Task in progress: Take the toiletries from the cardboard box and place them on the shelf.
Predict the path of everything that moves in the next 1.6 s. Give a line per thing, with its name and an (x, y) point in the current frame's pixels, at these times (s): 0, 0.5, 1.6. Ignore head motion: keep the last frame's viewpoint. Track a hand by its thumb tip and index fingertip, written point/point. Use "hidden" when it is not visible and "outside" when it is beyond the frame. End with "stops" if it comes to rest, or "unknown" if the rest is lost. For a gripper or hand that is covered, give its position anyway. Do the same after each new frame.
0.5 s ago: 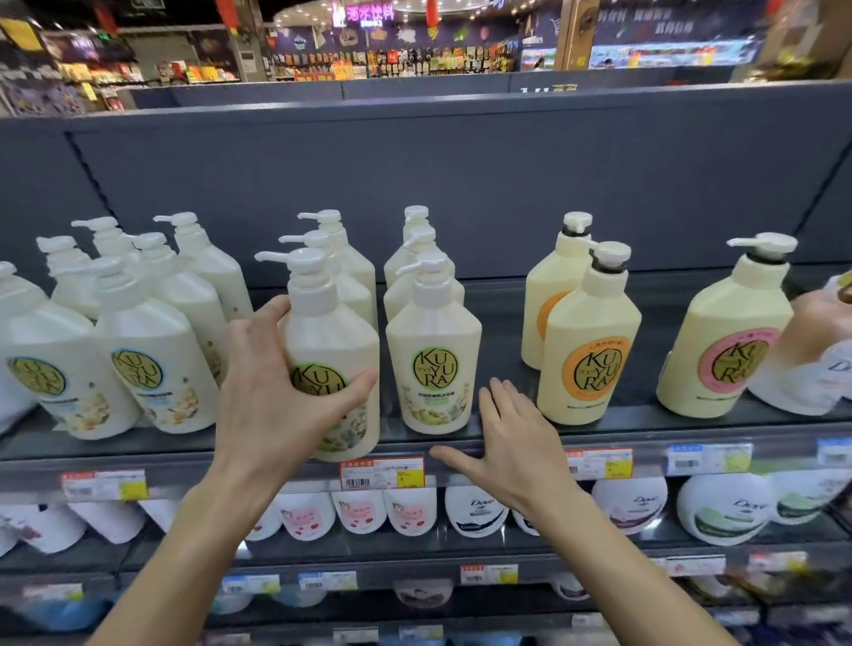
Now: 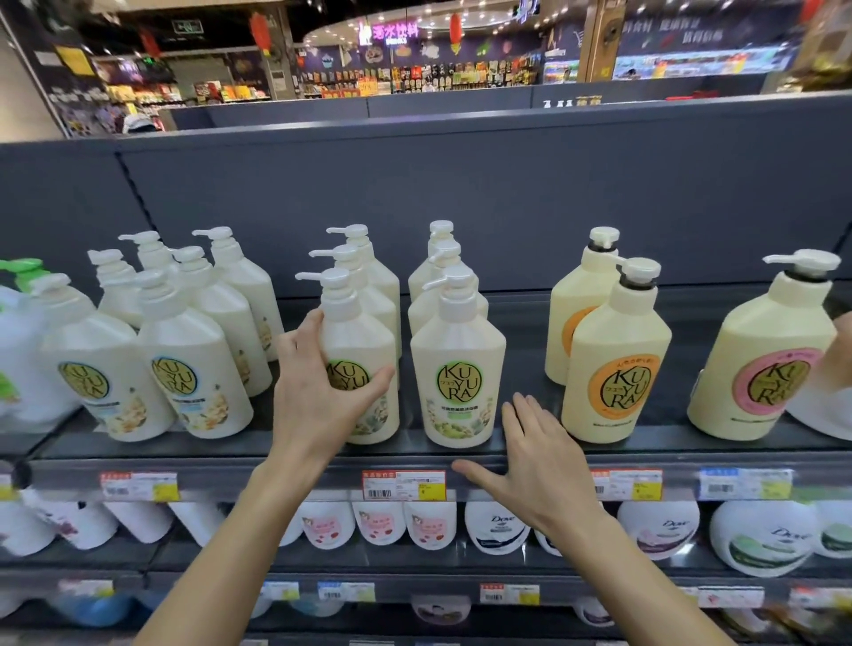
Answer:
left hand: (390, 372)/(327, 305) (389, 379)/(327, 300) (360, 468)/(322, 446)
right hand: (458, 463)/(516, 425) (459, 460)/(517, 432) (461, 456)/(519, 449)

